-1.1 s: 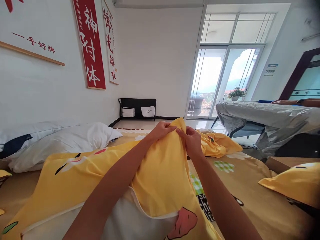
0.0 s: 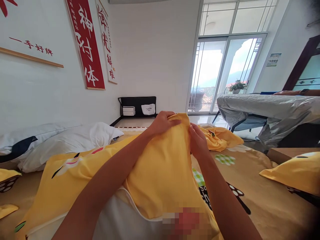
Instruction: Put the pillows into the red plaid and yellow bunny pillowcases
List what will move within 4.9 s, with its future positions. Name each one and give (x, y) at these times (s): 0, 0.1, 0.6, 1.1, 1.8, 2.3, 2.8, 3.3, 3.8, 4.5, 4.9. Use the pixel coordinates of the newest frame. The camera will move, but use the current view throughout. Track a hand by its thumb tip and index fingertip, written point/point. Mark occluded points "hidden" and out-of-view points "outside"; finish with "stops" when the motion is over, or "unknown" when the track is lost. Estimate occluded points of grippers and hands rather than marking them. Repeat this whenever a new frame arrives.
pillow in yellow bunny pillowcase: (127, 187) (129, 186) (131, 174) (129, 181) (124, 176) (124, 176) (118, 171) (148, 174) (144, 177) (143, 177) (136, 182)
left hand: (183, 122)/(175, 124) (180, 118)/(171, 121) (168, 88)/(154, 93) (162, 88)/(148, 96) (166, 89)/(149, 95) (165, 86)/(146, 92) (219, 95)/(197, 88) (188, 103)/(176, 105) (198, 104)/(180, 107) (192, 102)/(177, 107) (184, 118)/(178, 116)
right hand: (186, 130)/(185, 129) (179, 142)/(178, 143) (174, 142)/(172, 145) (168, 144)/(170, 148) (171, 140)/(172, 141) (169, 137)/(167, 139) (180, 146)/(178, 149) (186, 151)/(183, 146) (199, 162)/(193, 164) (195, 173)/(196, 184) (197, 177)/(193, 178)

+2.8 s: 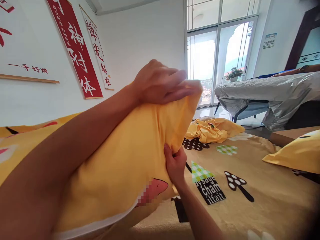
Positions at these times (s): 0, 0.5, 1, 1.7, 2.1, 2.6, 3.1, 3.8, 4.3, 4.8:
pillow in yellow bunny pillowcase: (105, 170) (139, 172) (136, 174) (136, 175) (133, 181) (133, 181) (131, 187) (129, 179) (123, 174) (123, 170)
left hand: (187, 89)/(167, 86) (172, 99)/(160, 103) (180, 100)/(163, 105) (175, 98)/(163, 105) (174, 115)/(169, 113) (157, 163)/(154, 161) (150, 174)/(140, 176) (152, 181)/(142, 186) (147, 229)/(151, 227) unknown
right hand: (167, 142)/(168, 145) (174, 146)/(174, 142) (190, 155)/(187, 158) (189, 167)/(192, 177) (192, 170)/(190, 172) (203, 208)/(199, 217) (215, 216)/(214, 224) (205, 181)/(207, 183) (171, 216)/(177, 211) (197, 234)/(201, 239)

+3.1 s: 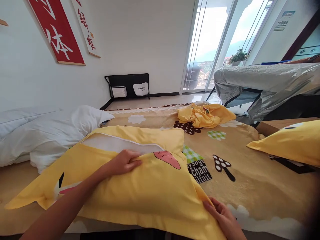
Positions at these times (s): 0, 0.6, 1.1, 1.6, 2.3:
pillow in yellow bunny pillowcase: (120, 175) (117, 165) (110, 162) (110, 156) (113, 157)
left hand: (142, 161)/(131, 163) (145, 171)/(134, 175) (139, 224)/(143, 222) unknown
right hand: (206, 198)/(202, 203) (198, 166)/(199, 167) (165, 205)/(172, 200) (191, 221)/(194, 223) (212, 213)/(209, 221)

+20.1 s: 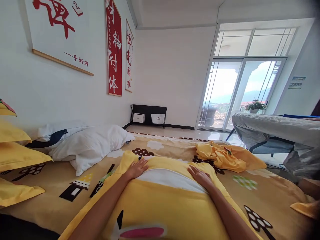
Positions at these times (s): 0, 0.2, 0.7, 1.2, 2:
pillow in yellow bunny pillowcase: (162, 200) (164, 196) (166, 196) (170, 203) (161, 201)
left hand: (148, 165)/(148, 160) (149, 156)/(149, 155) (160, 174)/(161, 164) (141, 159)/(144, 160) (128, 171)/(130, 170)

